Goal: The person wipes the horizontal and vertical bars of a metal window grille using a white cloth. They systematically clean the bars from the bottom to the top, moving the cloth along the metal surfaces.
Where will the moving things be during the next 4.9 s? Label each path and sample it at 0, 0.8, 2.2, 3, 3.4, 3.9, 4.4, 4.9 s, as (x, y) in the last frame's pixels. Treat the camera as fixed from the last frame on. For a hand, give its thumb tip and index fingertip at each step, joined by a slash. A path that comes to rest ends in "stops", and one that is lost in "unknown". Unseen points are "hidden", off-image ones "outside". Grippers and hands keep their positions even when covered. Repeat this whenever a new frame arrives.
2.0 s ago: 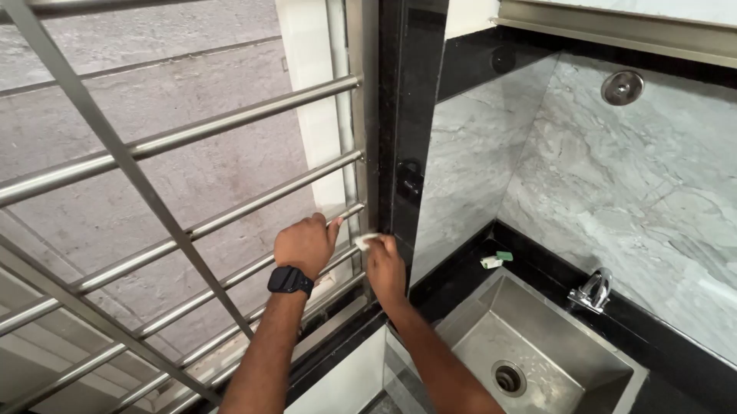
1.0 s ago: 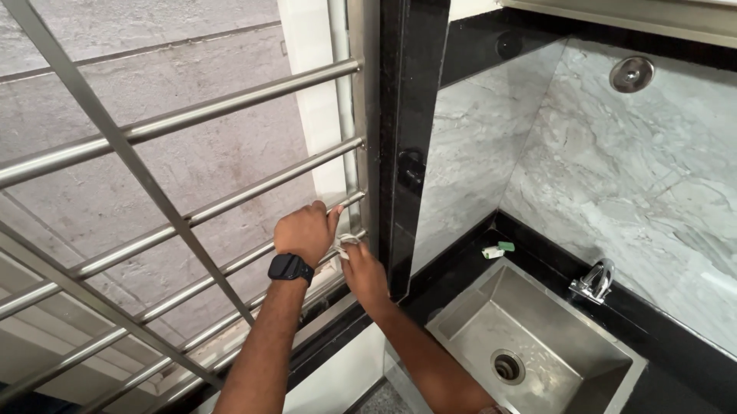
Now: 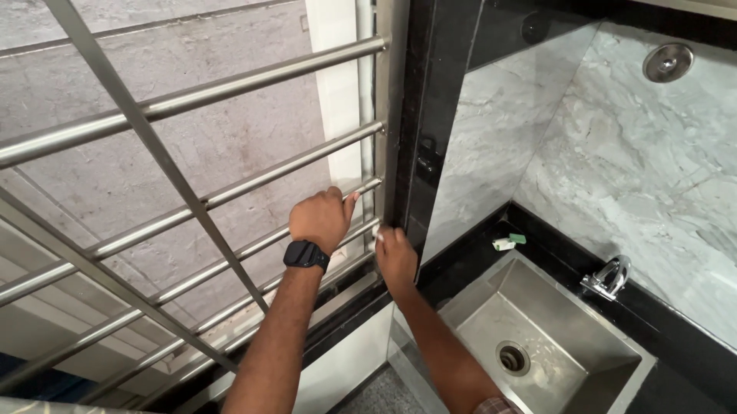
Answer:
white cloth: (377, 232) hidden (379, 257) (377, 259) (372, 263) (368, 264) (366, 277) (357, 278)
left hand: (356, 194)/(335, 206) (355, 199)/(334, 209) (343, 280)/(335, 257) (341, 273)/(321, 278) stops
right hand: (379, 238)/(381, 231) (372, 241)/(373, 233) (384, 256)/(391, 251) (381, 260)/(383, 257) (377, 265)/(377, 261) (371, 272)/(369, 266) (372, 281)/(368, 271) (357, 287)/(352, 279)

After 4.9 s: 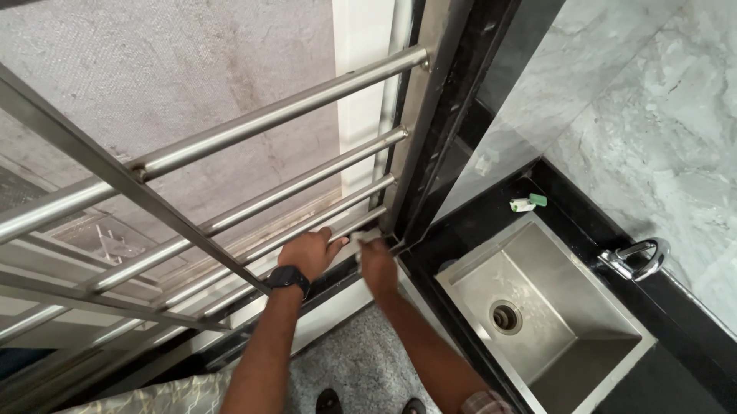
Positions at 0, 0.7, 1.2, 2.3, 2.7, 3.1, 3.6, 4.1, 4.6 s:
white cloth: (364, 239) (366, 237) (369, 237) (374, 236) (374, 239) (369, 249) (377, 241) (350, 261) (344, 260)
right hand: (364, 250)/(358, 240) (371, 247)/(364, 238) (376, 251)/(366, 238) (376, 246)/(371, 238) (378, 250)/(376, 243) (372, 254)/(376, 254) (379, 245)/(386, 241) (348, 266)/(353, 264) (339, 274)/(343, 268)

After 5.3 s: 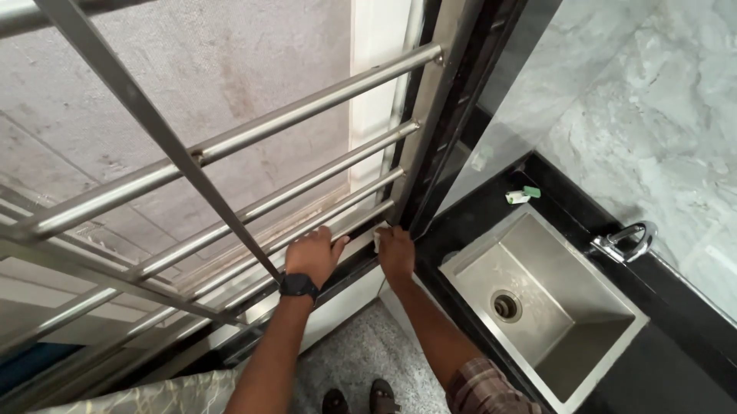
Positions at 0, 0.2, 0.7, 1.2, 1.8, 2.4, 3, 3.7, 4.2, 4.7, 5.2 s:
white cloth: (379, 236) (343, 263) (343, 248) hidden hidden hidden hidden (350, 243) (360, 238) (354, 245) (355, 243)
left hand: (347, 238)/(323, 243) (346, 235)/(312, 249) stops
right hand: (381, 236)/(376, 229) (352, 257)/(345, 250) (348, 260)/(340, 253) (351, 251)/(340, 244) (294, 283)/(292, 256) (354, 244)/(352, 240) (361, 211)/(361, 197) (361, 255)/(348, 244) (364, 249)/(359, 239) (360, 250)/(357, 243) (361, 254)/(359, 245)

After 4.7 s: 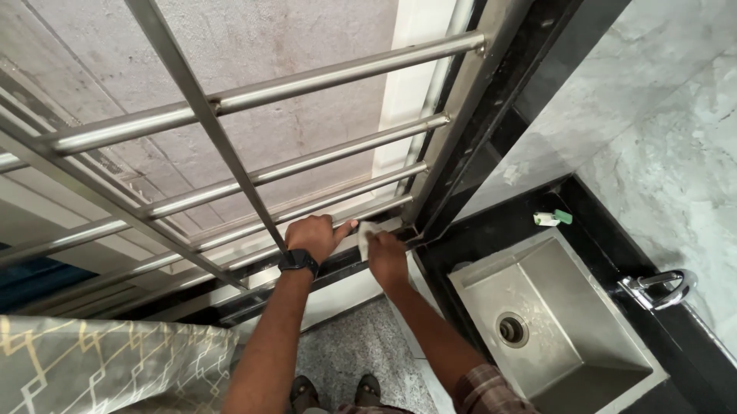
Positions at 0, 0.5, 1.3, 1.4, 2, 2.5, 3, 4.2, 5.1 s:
white cloth: (365, 236) (366, 234) (364, 230) (354, 241) (370, 227) (362, 232) (378, 226) (359, 235) (386, 222)
right hand: (370, 242)/(369, 235) (370, 247)/(370, 237) (371, 241)/(361, 232) (360, 249)/(348, 243) (378, 234)/(370, 227) (369, 242)/(361, 234) (378, 236)/(370, 230) (367, 244)/(360, 234) (383, 233)/(378, 222)

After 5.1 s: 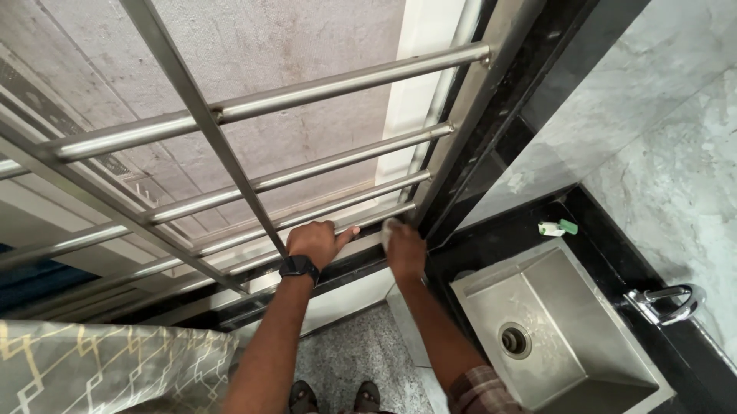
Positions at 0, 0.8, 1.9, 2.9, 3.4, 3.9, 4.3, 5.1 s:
white cloth: (389, 230) (375, 237) (391, 226) (385, 229) (382, 229) (367, 238) (389, 226) (390, 229)
right hand: (386, 241)/(381, 229) (375, 245)/(377, 242) (393, 235)/(387, 225) (390, 243)/(383, 231) (388, 239)/(381, 229) (377, 248)/(369, 239) (394, 241)/(387, 228) (395, 240)/(387, 233)

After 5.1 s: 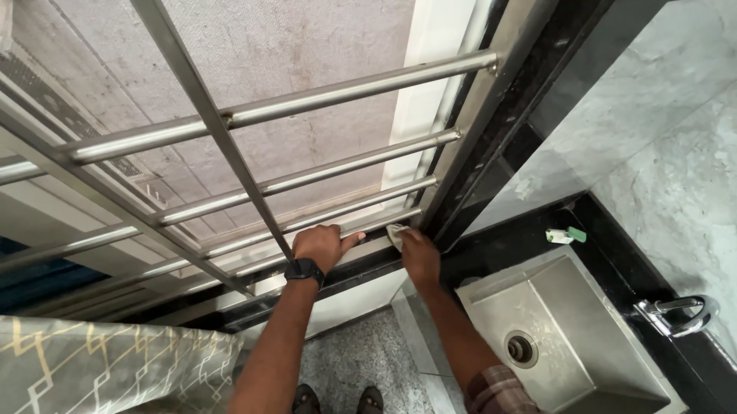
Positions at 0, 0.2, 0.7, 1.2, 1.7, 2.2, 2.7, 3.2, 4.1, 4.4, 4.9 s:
white cloth: (395, 235) (371, 244) (359, 248) (364, 249) (365, 240) (362, 246) (364, 248) (355, 256) (361, 251) (392, 234) (353, 250)
left hand: (363, 237)/(332, 244) (364, 237)/(331, 245) (361, 235)/(332, 244) (362, 234)/(331, 244) (363, 234)/(333, 242) (363, 234)/(331, 245) (363, 236)/(331, 244) (362, 236)/(331, 243) (363, 237)/(331, 245) (362, 236)/(335, 231) (292, 292)/(282, 262)
right hand: (400, 246)/(392, 238) (380, 256)/(372, 249) (370, 264)/(360, 252) (372, 256)/(363, 246) (372, 253)/(362, 242) (368, 252)/(365, 247) (368, 248)/(372, 250) (356, 252)/(363, 255) (369, 253)/(364, 246) (399, 245)/(395, 234) (357, 254)/(351, 244)

